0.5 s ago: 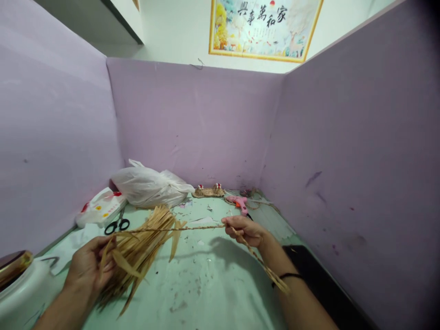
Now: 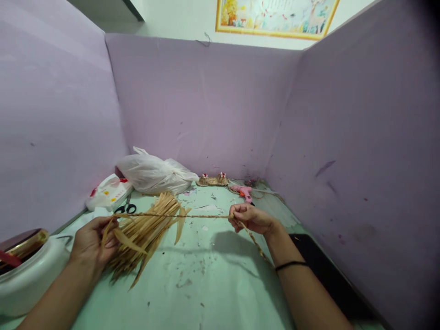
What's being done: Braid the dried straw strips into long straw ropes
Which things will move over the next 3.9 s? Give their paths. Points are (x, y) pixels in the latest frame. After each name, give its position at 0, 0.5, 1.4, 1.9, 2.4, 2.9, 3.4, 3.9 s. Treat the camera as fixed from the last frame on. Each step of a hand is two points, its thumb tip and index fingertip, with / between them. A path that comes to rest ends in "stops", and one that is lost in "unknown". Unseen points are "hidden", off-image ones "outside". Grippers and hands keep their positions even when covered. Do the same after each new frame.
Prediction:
braided straw rope: (206, 216) (211, 212) (223, 219) (200, 212) (195, 220) (201, 200) (196, 196) (202, 201)
left hand: (114, 221)/(109, 220) (114, 221)/(111, 220) (122, 239)/(126, 232) (133, 240)/(134, 240) (159, 244)/(162, 233) (189, 203)/(191, 210) (192, 204)/(193, 202) (195, 216)/(199, 210)
right hand: (233, 212)/(233, 214) (235, 212)/(240, 215) (252, 206)/(250, 203) (208, 211)/(209, 221) (202, 217)/(204, 224) (213, 201)/(213, 203) (204, 198)/(202, 206) (205, 198)/(202, 206)

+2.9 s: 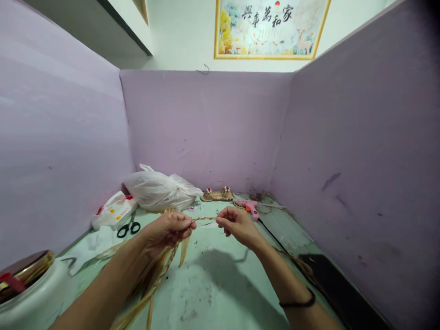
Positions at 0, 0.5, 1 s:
left hand: (193, 221)/(195, 229) (196, 223)/(197, 219) (199, 235)/(203, 228)
right hand: (217, 218)/(218, 221) (209, 216)/(206, 224) (209, 215)/(206, 224)

